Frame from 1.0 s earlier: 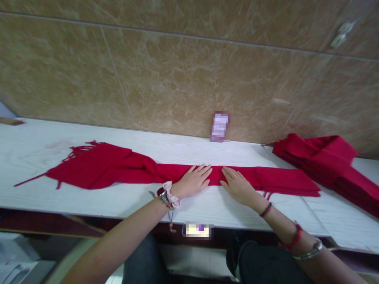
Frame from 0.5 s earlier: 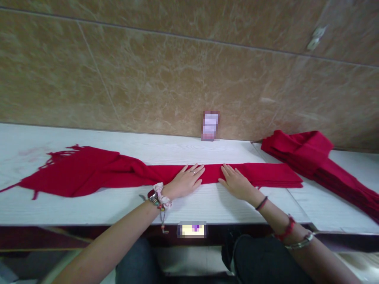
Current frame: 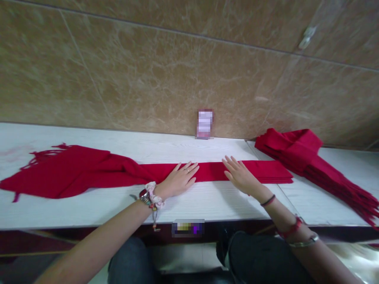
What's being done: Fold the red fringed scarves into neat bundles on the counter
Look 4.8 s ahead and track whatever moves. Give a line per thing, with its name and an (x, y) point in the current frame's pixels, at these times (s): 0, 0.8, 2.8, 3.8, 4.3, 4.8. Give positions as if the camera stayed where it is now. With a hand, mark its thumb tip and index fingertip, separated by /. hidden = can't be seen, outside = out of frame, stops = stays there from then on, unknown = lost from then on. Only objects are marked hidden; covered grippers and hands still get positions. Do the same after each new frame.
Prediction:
red fringed scarf: (154, 174) (154, 174) (172, 174) (174, 175) (181, 175) (173, 173)
left hand: (195, 179)/(200, 168) (195, 179)/(199, 168) (67, 160)/(70, 157) (87, 162)/(98, 163) (70, 178)/(85, 166) (85, 177)/(107, 167)
right hand: (228, 172)/(224, 162) (219, 178)/(214, 167) (149, 188)/(147, 172) (163, 180)/(152, 176) (166, 179)/(151, 179) (160, 185)/(151, 180)

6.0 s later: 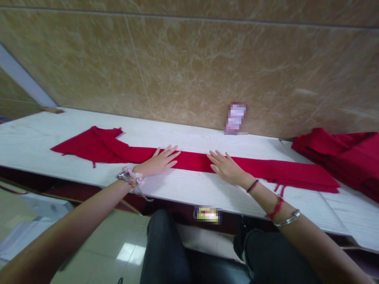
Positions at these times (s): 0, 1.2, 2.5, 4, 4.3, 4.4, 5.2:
red fringed scarf: (192, 161) (198, 162) (207, 152) (194, 155) (200, 155) stops
left hand: (177, 162)/(182, 152) (197, 162)/(201, 155) (217, 144)/(214, 146) (142, 151)/(154, 144) (121, 149)/(134, 142) (119, 150)/(134, 143) (107, 155)/(113, 151)
right hand: (211, 166)/(205, 157) (237, 167)/(236, 158) (223, 159)/(217, 154) (232, 170)/(226, 161) (187, 164)/(181, 157) (183, 162)/(177, 157) (189, 156)/(177, 155)

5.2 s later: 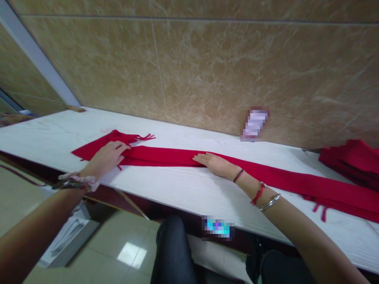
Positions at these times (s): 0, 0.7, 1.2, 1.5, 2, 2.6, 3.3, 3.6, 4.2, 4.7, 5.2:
red fringed scarf: (219, 162) (218, 163) (208, 163) (209, 162) (206, 161) (200, 159) stops
left hand: (122, 154)/(128, 150) (153, 156)/(160, 150) (183, 160)/(190, 153) (184, 160)/(194, 160) (181, 163)/(193, 161) (211, 163)/(216, 159) (221, 167)/(226, 159) (221, 166)/(226, 160) (220, 166)/(225, 159) (221, 168)/(227, 161) (227, 173)/(233, 168)
right hand: (205, 161)/(191, 160) (207, 171)/(196, 165) (219, 175)/(209, 164) (241, 175)/(227, 168) (243, 176)/(227, 172) (244, 173)/(238, 161) (247, 174)/(244, 161) (259, 176)/(257, 165) (261, 180)/(260, 169) (260, 183)/(258, 171) (250, 179)/(242, 169)

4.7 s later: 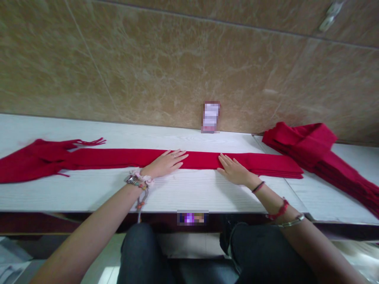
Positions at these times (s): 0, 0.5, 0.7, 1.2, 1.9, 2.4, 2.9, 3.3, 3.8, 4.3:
left hand: (182, 164)/(188, 156) (187, 168)/(193, 161) (186, 166)/(192, 163) (186, 172)/(185, 172) (188, 169)/(194, 158) (188, 168)/(194, 159) (206, 166)/(210, 157) (206, 166)/(210, 157) (205, 166)/(209, 156) (189, 158)/(193, 154)
right hand: (218, 170)/(217, 160) (208, 169)/(202, 161) (208, 168)/(202, 164) (208, 172)/(201, 169) (197, 166)/(196, 156) (242, 160)/(242, 151) (251, 165)/(245, 161) (260, 159)/(255, 151) (281, 161)/(276, 156) (207, 172)/(202, 167)

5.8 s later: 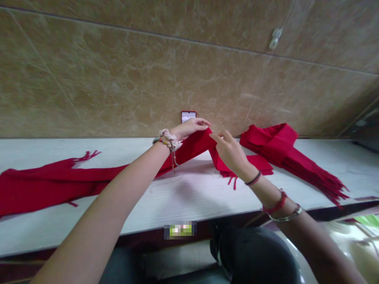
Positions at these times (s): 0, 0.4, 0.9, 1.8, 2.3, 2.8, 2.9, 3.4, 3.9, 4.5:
red fringed scarf: (157, 166) (175, 170) (175, 171) (176, 170) (176, 170) (173, 170) stops
left hand: (208, 129)/(210, 127) (258, 141)/(255, 135) (237, 170)/(237, 157) (236, 169)/(243, 157) (238, 171)/(244, 161) (226, 171)/(236, 159) (227, 171)/(236, 160) (235, 170)/(237, 160) (234, 171)/(236, 161) (231, 170)/(233, 161)
right hand: (218, 142)/(208, 137) (270, 152)/(259, 145) (268, 163)/(257, 155) (270, 166)/(259, 157) (274, 173)/(261, 158) (264, 160)/(250, 149) (264, 165)/(250, 154) (264, 166)/(250, 156) (241, 159)/(236, 153) (243, 162)/(235, 157)

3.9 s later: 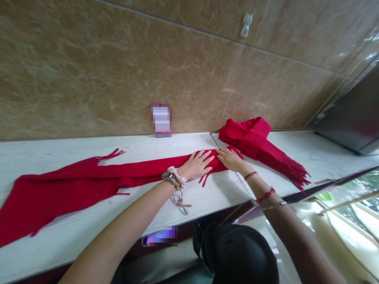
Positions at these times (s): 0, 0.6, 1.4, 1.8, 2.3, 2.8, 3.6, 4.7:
red fringed scarf: (144, 172) (144, 173) (145, 173) (144, 173) (143, 173) (144, 173) (144, 174) (152, 173)
left hand: (212, 169)/(214, 157) (208, 167)/(210, 157) (197, 167)/(202, 161) (198, 165)/(203, 163) (202, 168)/(206, 165) (204, 168)/(206, 165) (209, 172)/(208, 168) (148, 171)/(151, 153)
right hand: (219, 155)/(214, 149) (220, 158)/(213, 154) (223, 162)/(214, 160) (222, 161)/(215, 158) (220, 166)/(214, 164) (216, 166)/(212, 162) (219, 168)/(213, 162) (193, 157)/(189, 148)

